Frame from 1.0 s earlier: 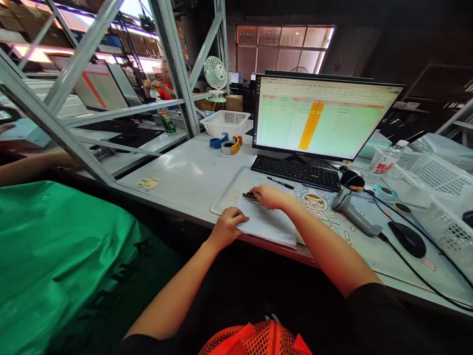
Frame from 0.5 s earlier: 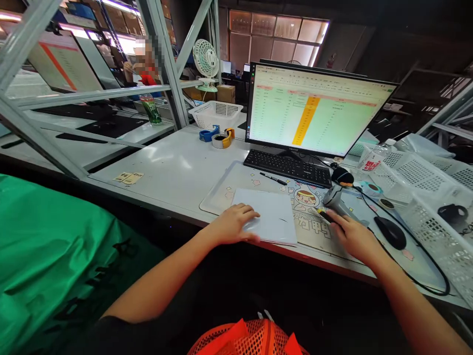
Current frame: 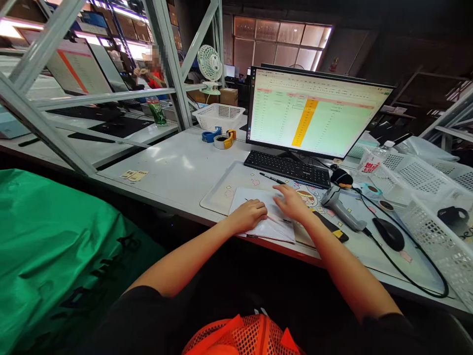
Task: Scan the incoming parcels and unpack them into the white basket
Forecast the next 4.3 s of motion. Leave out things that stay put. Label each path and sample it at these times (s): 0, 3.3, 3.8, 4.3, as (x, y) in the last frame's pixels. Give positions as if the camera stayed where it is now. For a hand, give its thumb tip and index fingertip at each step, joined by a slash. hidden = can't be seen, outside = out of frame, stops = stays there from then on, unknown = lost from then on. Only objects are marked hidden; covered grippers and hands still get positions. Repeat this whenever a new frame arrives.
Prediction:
flat cream Sbeauty package: hidden (269, 234) outside (306, 241)
left hand: (269, 217)/(266, 220) (248, 233)/(248, 233) (252, 240)/(263, 232) (305, 272)/(316, 252)

